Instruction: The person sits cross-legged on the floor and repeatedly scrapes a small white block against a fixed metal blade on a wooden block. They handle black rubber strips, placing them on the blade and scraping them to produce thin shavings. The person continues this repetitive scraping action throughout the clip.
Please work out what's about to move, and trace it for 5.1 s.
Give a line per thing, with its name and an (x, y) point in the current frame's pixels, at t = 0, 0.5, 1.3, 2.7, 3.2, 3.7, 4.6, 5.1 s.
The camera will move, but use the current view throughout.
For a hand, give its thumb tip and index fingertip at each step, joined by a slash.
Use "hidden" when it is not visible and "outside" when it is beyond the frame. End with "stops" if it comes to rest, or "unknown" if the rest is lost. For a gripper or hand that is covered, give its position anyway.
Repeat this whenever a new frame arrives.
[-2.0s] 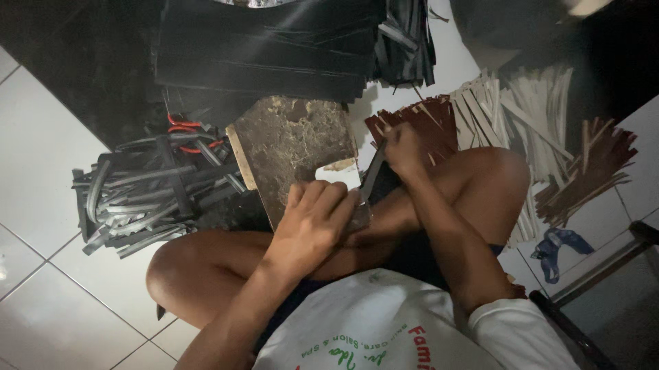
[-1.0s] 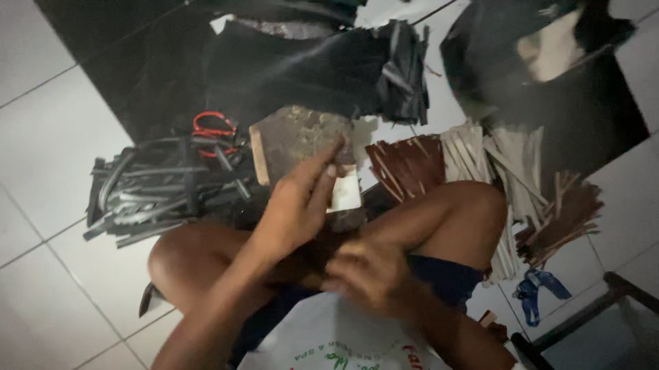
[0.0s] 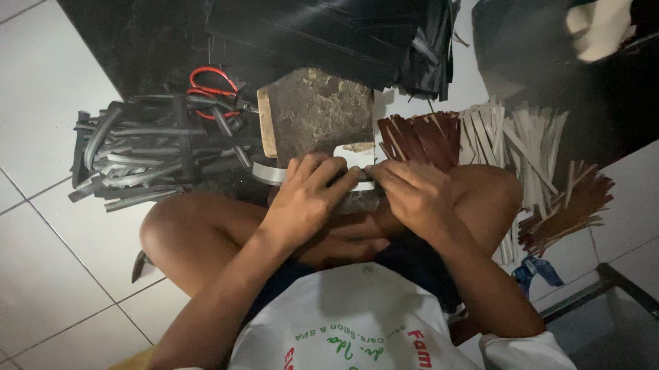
black rubber strip with pale underside: (314, 177) (316, 187) (313, 188) (340, 181) (349, 182) (357, 176) hidden hidden
left hand: (340, 197)/(356, 170) (354, 190)/(367, 163) (334, 190)/(354, 166) (332, 193)/(346, 167) (329, 186)/(347, 164) (337, 190)/(352, 166) (333, 121)/(332, 104) (286, 28)/outside
right hand: (381, 175)/(373, 167) (386, 159)/(386, 154) (381, 145)/(377, 152) (379, 129)/(380, 140) (378, 124)/(382, 134) (378, 115)/(383, 124) (572, 36)/(573, 29) (361, 46)/(371, 18)

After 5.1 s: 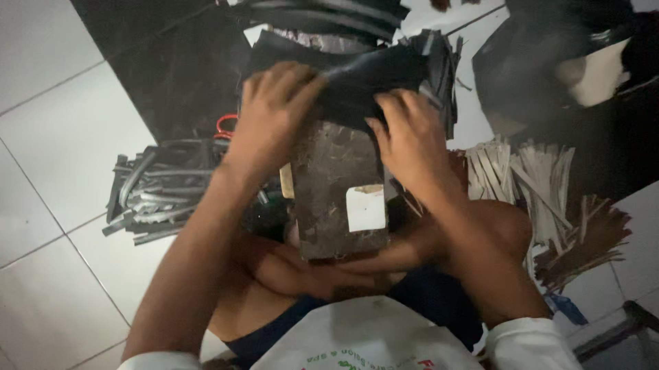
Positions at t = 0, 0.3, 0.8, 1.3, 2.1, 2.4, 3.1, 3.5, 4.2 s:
black rubber strip with pale underside: hidden hidden (334, 118) (316, 196) (316, 224) (320, 227) (320, 235) (320, 234) (349, 230)
left hand: (309, 110)/(321, 78) (316, 119)/(325, 95) (310, 127)/(326, 99) (318, 210)/(332, 192) (360, 234)/(367, 214) (357, 239)/(366, 221) (355, 240)/(369, 223) (344, 238)/(361, 222) (344, 236)/(362, 220)
right hand: (374, 121)/(382, 99) (370, 131)/(376, 109) (380, 136)/(382, 121) (379, 204)/(375, 201) (392, 222)/(384, 208) (396, 225)/(384, 218) (387, 202)/(383, 208) (387, 196)/(383, 203) (396, 186)/(391, 196)

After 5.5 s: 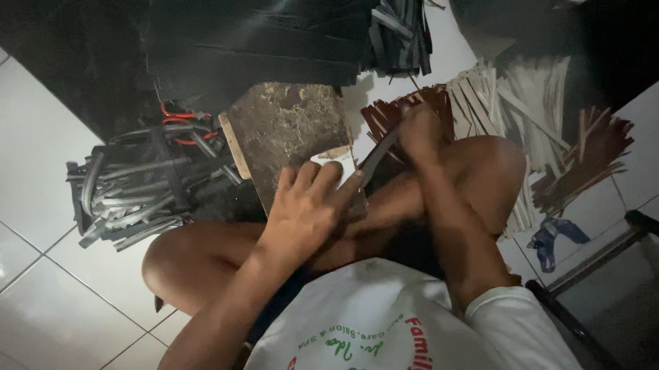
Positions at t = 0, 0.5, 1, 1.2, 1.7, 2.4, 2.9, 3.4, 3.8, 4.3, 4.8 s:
black rubber strip with pale underside: (369, 166) (389, 192) (320, 180) (307, 186) (302, 189) (301, 200) (303, 198) (314, 195) (327, 187) (340, 185) (348, 183)
left hand: (342, 203)/(356, 173) (376, 172)/(385, 147) (319, 203)/(318, 167) (330, 193)/(336, 164) (327, 200)/(343, 170) (335, 201)/(345, 170) (324, 200)/(337, 174) (327, 206)/(336, 175) (332, 210)/(334, 176) stops
right hand: (406, 101)/(413, 110) (396, 296)/(410, 275) (363, 177)/(353, 159) (365, 178)/(354, 159) (374, 171)/(358, 165) (364, 152)/(361, 156) (367, 145)/(364, 153) (370, 138)/(368, 146) (370, 132)/(368, 142) (373, 124)/(376, 131) (375, 119)/(379, 128)

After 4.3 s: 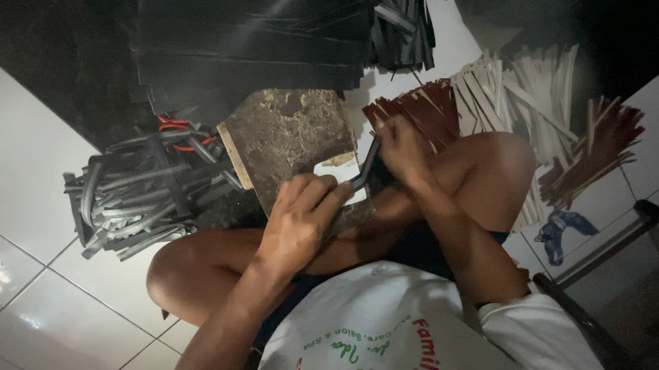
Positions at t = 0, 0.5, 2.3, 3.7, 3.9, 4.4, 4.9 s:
black rubber strip with pale underside: hidden hidden hidden (303, 202) (307, 203) (319, 208) (316, 214)
left hand: (346, 214)/(348, 184) (347, 215)/(349, 185) (145, 17)/outside (345, 203)/(349, 180) (337, 211)/(349, 183) (341, 212)/(353, 183) (337, 215)/(348, 191)
right hand: (380, 124)/(383, 130) (382, 118)/(386, 126) outside (376, 183)/(365, 170) (379, 184)/(368, 176) (388, 170)/(379, 157) (372, 156)/(369, 161)

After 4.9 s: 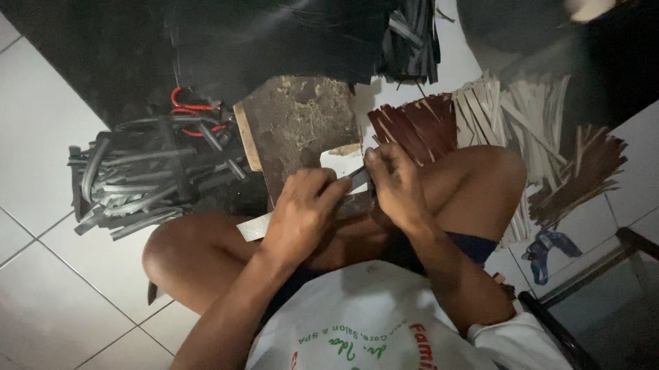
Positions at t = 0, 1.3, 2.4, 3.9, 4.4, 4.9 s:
black rubber strip with pale underside: (313, 202) (355, 191) (411, 137) (318, 174) (315, 186) (314, 194)
left hand: (333, 204)/(346, 181) (342, 213)/(354, 185) (351, 201)/(361, 178) (345, 186)/(359, 160) (350, 186)/(362, 160) (335, 193)/(353, 169)
right hand: (371, 154)/(368, 160) (393, 125)/(394, 134) (476, 88)/(483, 86) (394, 159)/(379, 154) (381, 146)/(379, 145) (376, 145)/(374, 151)

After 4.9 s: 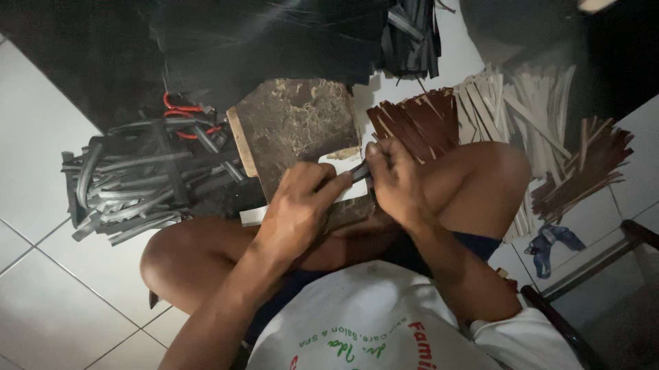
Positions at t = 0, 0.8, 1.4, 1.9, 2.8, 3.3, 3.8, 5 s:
black rubber strip with pale underside: (311, 198) (324, 192) (336, 188) (346, 185) (361, 164) (428, 128) hidden hidden
left hand: (331, 199)/(348, 176) (329, 202)/(344, 178) (330, 203)/(343, 180) (330, 206)/(344, 181) (335, 208)/(350, 179) (344, 176)/(343, 159) outside (320, 188)/(327, 166)
right hand: (371, 149)/(369, 154) (379, 136)/(375, 144) (381, 126)/(384, 135) (382, 122)/(386, 130) (390, 110)/(395, 118) (526, 60)/(521, 68) outside (357, 177)/(349, 161)

